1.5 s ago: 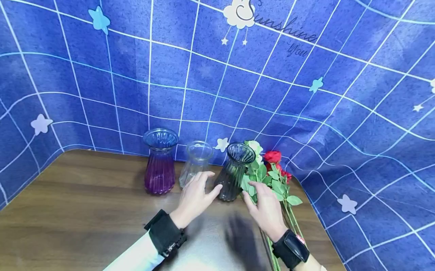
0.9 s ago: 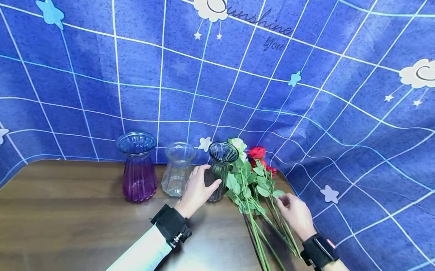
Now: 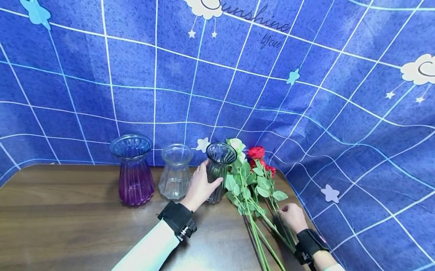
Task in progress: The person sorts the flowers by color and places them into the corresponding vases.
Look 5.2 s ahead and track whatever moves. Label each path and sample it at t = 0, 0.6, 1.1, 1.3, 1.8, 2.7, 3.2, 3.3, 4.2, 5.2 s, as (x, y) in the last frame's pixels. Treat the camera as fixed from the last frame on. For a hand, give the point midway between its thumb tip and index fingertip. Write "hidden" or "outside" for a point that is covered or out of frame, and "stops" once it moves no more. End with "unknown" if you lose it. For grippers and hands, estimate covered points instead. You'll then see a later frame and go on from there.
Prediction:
red carnation: (273, 186) (273, 186) (273, 185) (274, 186) (289, 181) (289, 107) (292, 61) (288, 57) (262, 76) (253, 113)
right hand: (275, 213) (273, 212) (274, 207) (276, 207) (288, 199) (275, 138) (271, 96) (267, 93) (245, 110) (234, 141)

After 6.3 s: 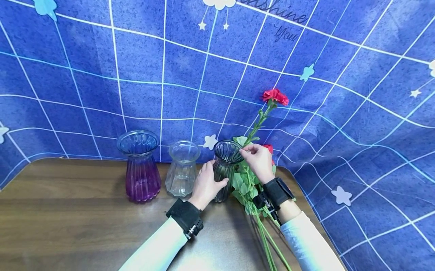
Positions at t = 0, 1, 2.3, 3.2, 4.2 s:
red carnation: (258, 124) (251, 131) stops
red rose with broad leaves: (268, 151) (268, 151) (268, 151) (268, 151) (280, 183)
right hand: (237, 150) (242, 152) (285, 192) (289, 212) (285, 211)

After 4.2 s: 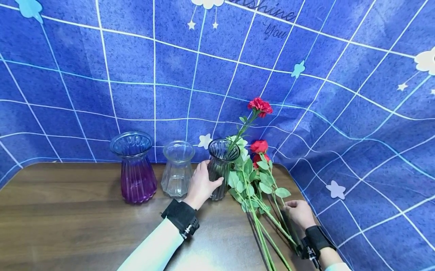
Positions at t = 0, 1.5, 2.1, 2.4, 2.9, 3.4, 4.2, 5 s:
red rose with broad leaves: (270, 179) (304, 117) (294, 88) (290, 74) (287, 71) (271, 74) (249, 86) (261, 106)
right hand: (281, 207) (287, 159) (275, 129) (269, 119) (262, 109) (248, 113) (232, 131) (232, 137)

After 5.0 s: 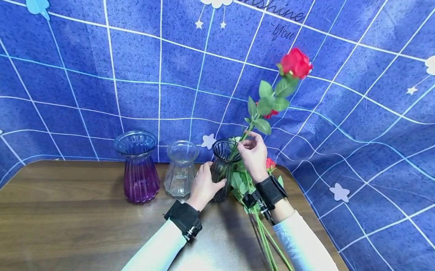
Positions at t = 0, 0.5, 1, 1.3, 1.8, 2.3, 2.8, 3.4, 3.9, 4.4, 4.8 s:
red rose with broad leaves: (267, 108) (269, 115) (271, 125) (271, 128) (269, 134) (265, 135) stops
right hand: (237, 138) (239, 139) (239, 144) (238, 148) (236, 152) (238, 154) (239, 154) (239, 155) (248, 161) (271, 179) (284, 200)

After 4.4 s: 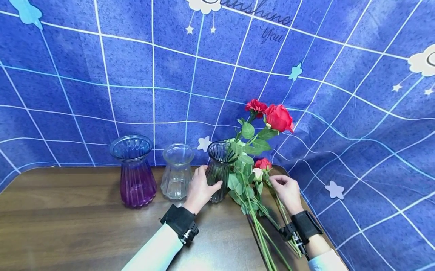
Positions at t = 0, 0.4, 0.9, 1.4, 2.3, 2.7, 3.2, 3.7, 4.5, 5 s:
coral-red rose with narrow leaves: (273, 190) (273, 190) (277, 191) (280, 190) (305, 159) (334, 128) (320, 101) (290, 87) (272, 81) (265, 84)
right hand: (266, 179) (280, 199) (279, 207) (277, 206) (292, 180) (303, 155) (287, 133) (264, 122) (247, 117) (240, 118)

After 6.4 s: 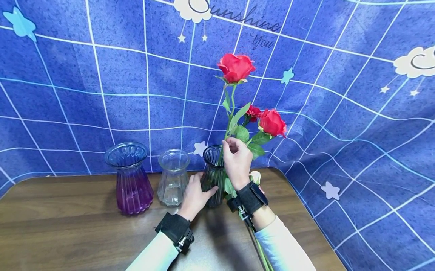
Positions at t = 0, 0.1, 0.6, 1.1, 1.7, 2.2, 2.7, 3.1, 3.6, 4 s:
coral-red rose with narrow leaves: (231, 113) (231, 115) (232, 122) (217, 135) (221, 141) (212, 151) (205, 153) stops
right hand: (220, 141) (220, 142) (219, 147) (220, 151) (225, 152) (226, 149) (221, 151) (219, 153) (241, 162) (259, 176)

